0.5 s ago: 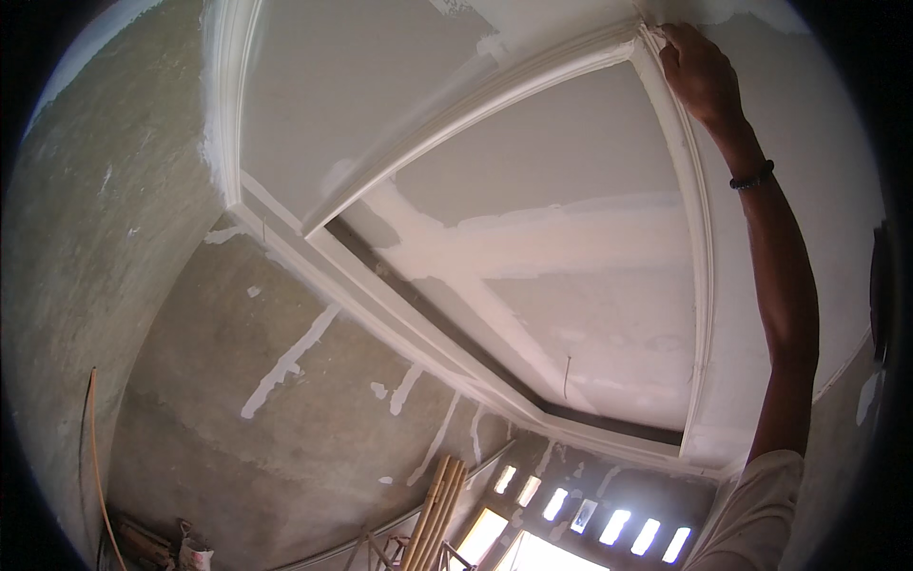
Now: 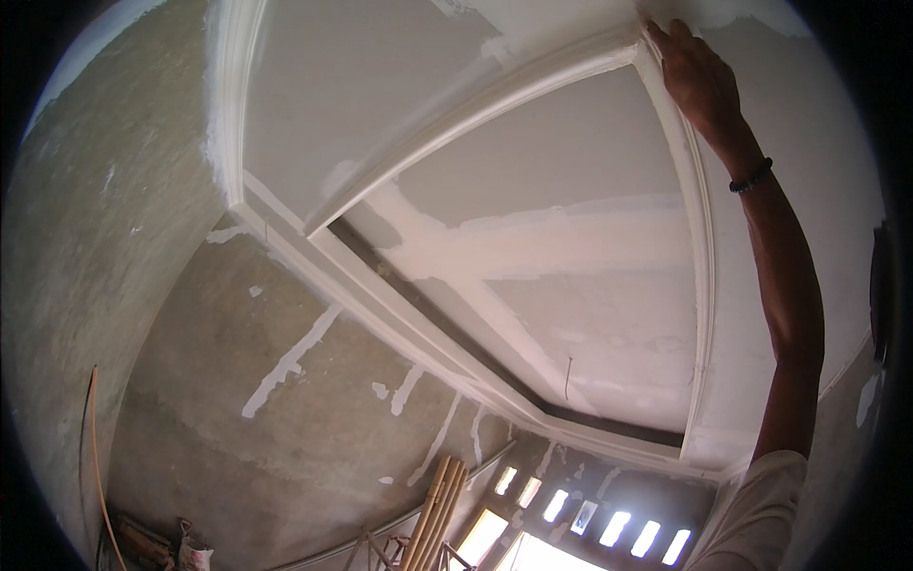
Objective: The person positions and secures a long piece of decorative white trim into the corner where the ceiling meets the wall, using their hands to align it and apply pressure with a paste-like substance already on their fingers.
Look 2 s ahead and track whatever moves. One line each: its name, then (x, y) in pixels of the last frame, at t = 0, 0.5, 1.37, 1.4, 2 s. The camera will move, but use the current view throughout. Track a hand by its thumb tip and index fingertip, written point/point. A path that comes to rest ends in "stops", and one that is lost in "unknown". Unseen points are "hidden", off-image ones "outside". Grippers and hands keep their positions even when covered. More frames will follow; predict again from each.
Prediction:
right hand: (671, 49)/(650, 19) (683, 49)/(669, 23) (658, 96)/(649, 45) (660, 99)/(651, 49) (660, 151)/(653, 111)

